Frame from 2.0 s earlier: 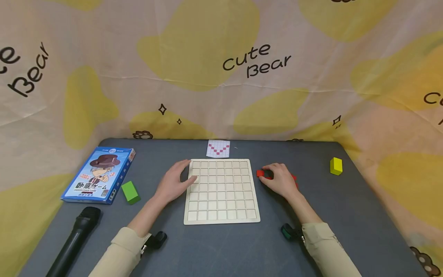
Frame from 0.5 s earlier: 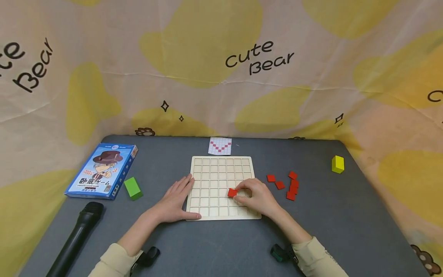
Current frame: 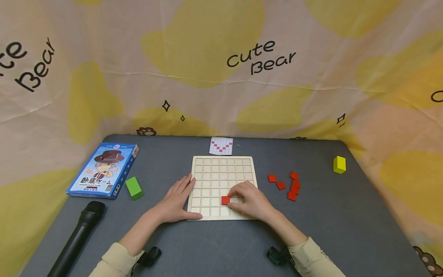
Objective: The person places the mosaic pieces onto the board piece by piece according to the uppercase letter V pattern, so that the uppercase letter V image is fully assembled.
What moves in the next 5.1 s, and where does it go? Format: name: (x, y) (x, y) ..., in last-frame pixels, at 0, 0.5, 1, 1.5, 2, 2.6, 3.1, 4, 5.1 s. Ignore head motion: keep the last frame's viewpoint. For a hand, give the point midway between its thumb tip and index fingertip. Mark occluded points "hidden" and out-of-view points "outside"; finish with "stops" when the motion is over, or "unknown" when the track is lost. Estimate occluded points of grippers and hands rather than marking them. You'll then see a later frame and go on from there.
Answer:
red square mosaic tile: (272, 178) (272, 178) (272, 178) (272, 178) (269, 179) (243, 183) (221, 190) (215, 192) (214, 193)
right hand: (226, 202) (231, 197) (263, 181) (272, 179) (269, 181) (243, 185) (220, 193) (217, 192) (281, 186)

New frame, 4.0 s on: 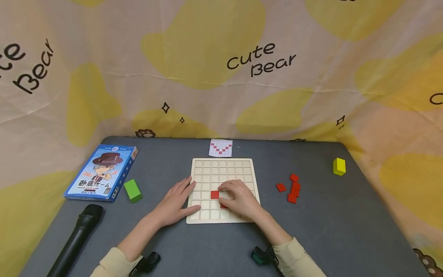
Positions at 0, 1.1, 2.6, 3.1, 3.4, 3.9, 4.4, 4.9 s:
red square mosaic tile: (281, 188) (281, 187) (237, 186) (217, 187) (210, 186) (206, 186) stops
right hand: (216, 195) (281, 188) (235, 186) (214, 188) (207, 186) (204, 185) (214, 184) (243, 180)

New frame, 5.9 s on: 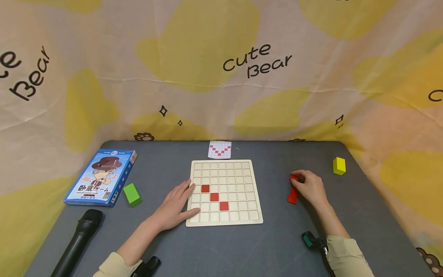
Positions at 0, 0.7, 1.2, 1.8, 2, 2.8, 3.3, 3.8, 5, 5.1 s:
red square mosaic tile: (293, 178) (285, 178) (270, 179) (244, 180) (237, 182) (209, 182) (200, 182) (198, 180) stops
right hand: (290, 178) (283, 179) (268, 180) (242, 181) (235, 182) (206, 182) (197, 182) (195, 180) (221, 177) (233, 177)

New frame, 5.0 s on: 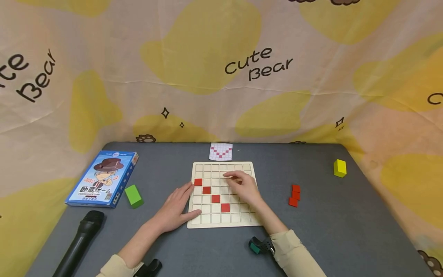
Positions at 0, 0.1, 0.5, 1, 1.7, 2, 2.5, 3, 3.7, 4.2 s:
red square mosaic tile: (296, 188) (296, 188) (296, 188) (296, 188) (290, 185) (286, 185) (279, 185) (263, 187) (236, 197) (234, 198)
right hand: (223, 179) (234, 178) (276, 183) (298, 187) (288, 186) (284, 187) (278, 186) (261, 188) (235, 197) (233, 198)

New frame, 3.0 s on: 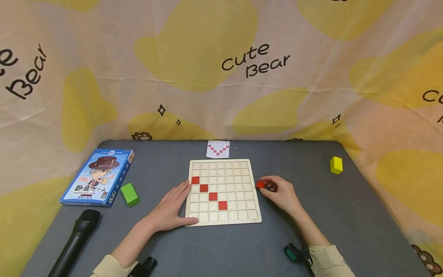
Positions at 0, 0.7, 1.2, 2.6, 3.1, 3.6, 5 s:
red square mosaic tile: (260, 185) (233, 194) stops
red square mosaic tile: (291, 192) (291, 192) (291, 192) (280, 188) (276, 188) (254, 185) (239, 186)
right hand: (258, 186) (232, 194) (230, 195) (281, 189) (276, 189) (252, 187) (244, 186)

